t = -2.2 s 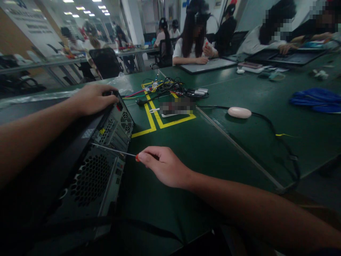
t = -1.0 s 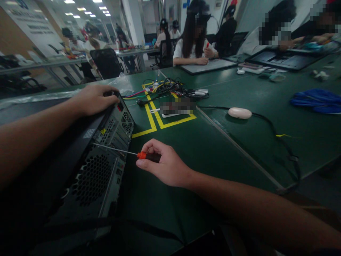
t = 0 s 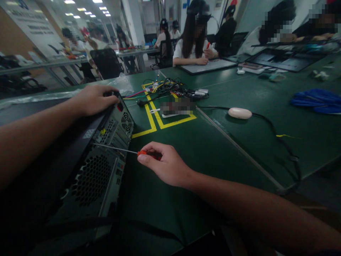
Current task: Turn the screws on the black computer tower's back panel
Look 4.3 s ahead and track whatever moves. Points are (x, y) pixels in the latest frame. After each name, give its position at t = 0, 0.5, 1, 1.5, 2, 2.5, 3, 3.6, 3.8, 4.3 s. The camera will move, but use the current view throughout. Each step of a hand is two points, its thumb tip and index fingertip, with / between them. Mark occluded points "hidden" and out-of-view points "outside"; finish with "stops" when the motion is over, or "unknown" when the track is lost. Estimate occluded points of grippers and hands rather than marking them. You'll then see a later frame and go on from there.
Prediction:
right hand: (136, 157)/(138, 158) (136, 164)/(144, 157) (137, 164)/(143, 157) (136, 164)/(143, 157) (135, 162)/(140, 158) (134, 166)/(142, 156) (135, 165)/(143, 157) stops

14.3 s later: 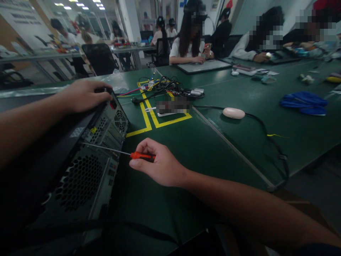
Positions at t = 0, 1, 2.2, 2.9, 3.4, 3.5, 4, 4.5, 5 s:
right hand: (128, 166)/(137, 157) (128, 167)/(136, 157) (129, 164)/(136, 156) (127, 170)/(137, 156) (128, 168)/(137, 157) (128, 168)/(137, 157) (129, 166)/(137, 156) (129, 164)/(135, 157) (131, 155)/(132, 160)

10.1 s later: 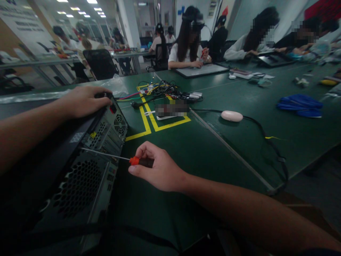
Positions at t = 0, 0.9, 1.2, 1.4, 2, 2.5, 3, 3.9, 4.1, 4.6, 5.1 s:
right hand: (127, 173)/(136, 161) (127, 172)/(136, 161) (126, 171)/(136, 162) (127, 166)/(134, 162) (127, 171)/(137, 160) (129, 165)/(136, 158) (132, 155)/(133, 161) (130, 166)/(136, 156) (130, 165)/(135, 155) (131, 158)/(132, 160) (131, 166)/(138, 157)

